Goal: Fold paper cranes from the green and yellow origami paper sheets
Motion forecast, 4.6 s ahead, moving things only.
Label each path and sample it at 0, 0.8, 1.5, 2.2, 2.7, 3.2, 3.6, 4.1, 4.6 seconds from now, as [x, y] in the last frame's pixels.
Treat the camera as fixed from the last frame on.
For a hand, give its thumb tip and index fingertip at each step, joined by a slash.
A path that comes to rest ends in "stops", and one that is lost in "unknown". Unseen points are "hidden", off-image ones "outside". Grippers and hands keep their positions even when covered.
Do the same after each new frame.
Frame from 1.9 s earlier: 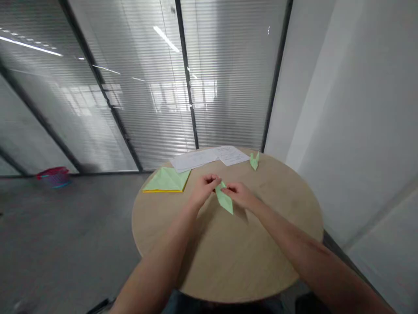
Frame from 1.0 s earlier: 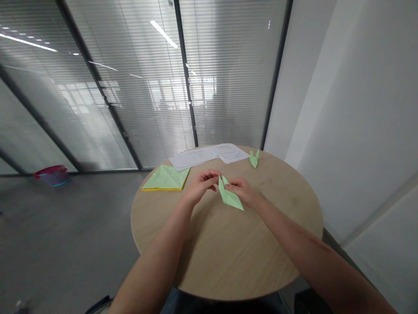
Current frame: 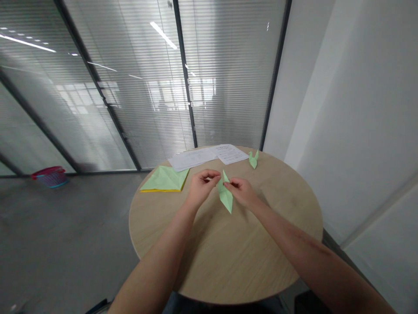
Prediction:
green paper crane: [225, 194] [224, 193] [226, 189] [226, 191] [225, 194] [225, 190] [226, 183] [220, 182] [220, 183]
left hand: [220, 177]/[219, 175] [220, 176]/[221, 177] [217, 176]/[219, 178] [217, 177]/[218, 178] [220, 178]/[221, 179] [215, 172]/[218, 174] [227, 183]/[224, 191] [218, 178]/[221, 184] [219, 179]/[220, 187]
right hand: [224, 184]/[226, 190] [224, 184]/[226, 190] [226, 182]/[226, 187] [225, 183]/[227, 189] [224, 185]/[226, 191] [226, 182]/[229, 189] [232, 176]/[233, 184] [231, 183]/[225, 175] [226, 179]/[224, 188]

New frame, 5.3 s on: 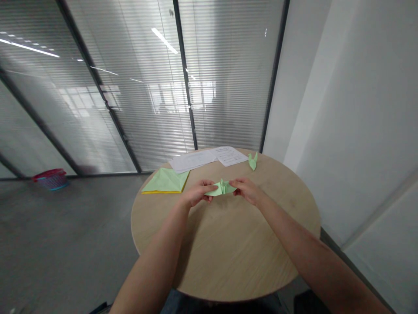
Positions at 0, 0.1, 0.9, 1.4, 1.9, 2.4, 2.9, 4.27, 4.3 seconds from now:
green paper crane: [222, 188] [223, 188] [221, 187] [221, 185] [224, 178] [223, 184] [223, 182] [229, 188] [229, 188]
left hand: [219, 188]/[217, 191] [219, 188]/[216, 191] [216, 187]/[213, 191] [217, 185]/[214, 189] [222, 179]/[221, 184] [220, 180]/[219, 181] [219, 180]/[218, 180] [230, 195]/[228, 199] [230, 194]/[228, 199]
right hand: [229, 184]/[230, 188] [229, 183]/[230, 187] [231, 182]/[231, 186] [232, 178]/[231, 182] [229, 182]/[228, 180] [228, 182]/[229, 183] [232, 180]/[230, 177] [231, 180]/[229, 182] [231, 180]/[229, 182]

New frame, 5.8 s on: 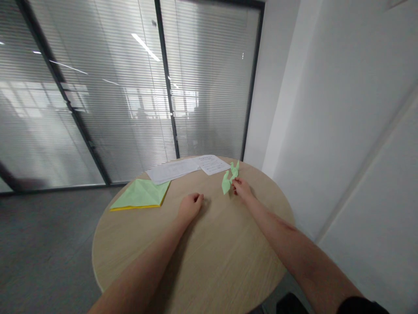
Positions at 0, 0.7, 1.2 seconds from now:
green paper crane: [227, 182] [247, 170] [248, 171]
left hand: [203, 195]/[203, 202] [215, 214]/[219, 206] [214, 216]/[218, 207]
right hand: [233, 180]/[232, 181] [250, 167]/[250, 166] [251, 167]/[251, 167]

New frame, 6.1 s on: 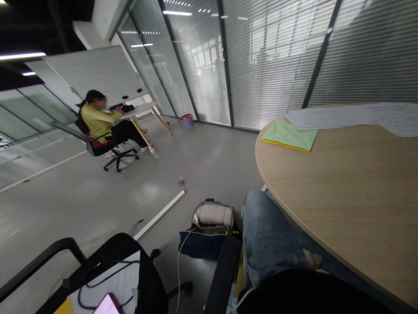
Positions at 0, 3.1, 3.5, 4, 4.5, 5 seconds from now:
green origami paper sheet: [291, 135] [291, 135] [291, 135] [291, 135] [291, 135] [282, 122]

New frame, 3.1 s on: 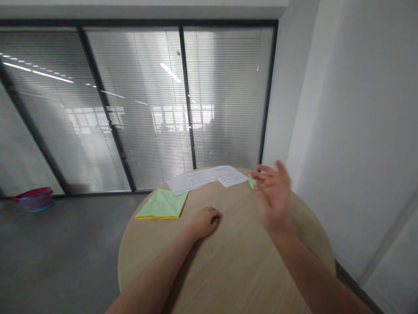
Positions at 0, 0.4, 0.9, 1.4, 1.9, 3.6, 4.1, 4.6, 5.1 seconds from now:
green origami paper sheet: [163, 204] [163, 204] [163, 204] [163, 204] [159, 203] [229, 226] [225, 228] [226, 227] [229, 219]
yellow origami paper sheets: [159, 218] [159, 218] [159, 218] [159, 218] [159, 218] [159, 218] [163, 208] stops
left hand: [218, 219]/[221, 221] [210, 215]/[213, 215] [216, 225]/[219, 216] [218, 226]/[221, 219] [182, 208]/[184, 206] [235, 221]/[237, 219] [180, 211]/[178, 210] unknown

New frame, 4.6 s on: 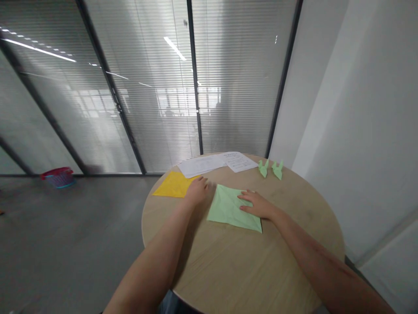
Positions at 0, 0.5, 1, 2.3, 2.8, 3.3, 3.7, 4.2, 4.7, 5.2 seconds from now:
green origami paper sheet: [234, 208] [237, 200] [232, 201] [235, 198] [235, 201] [237, 197] [235, 181] [233, 186] [231, 196] [233, 201]
right hand: [240, 208]/[237, 197] [245, 197]/[246, 189] [248, 194]/[250, 191] [255, 189]/[251, 186] [246, 195]/[243, 189] [262, 182]/[262, 175] [254, 182]/[255, 174] [248, 189]/[245, 188] [250, 194]/[245, 190] [257, 185]/[251, 183]

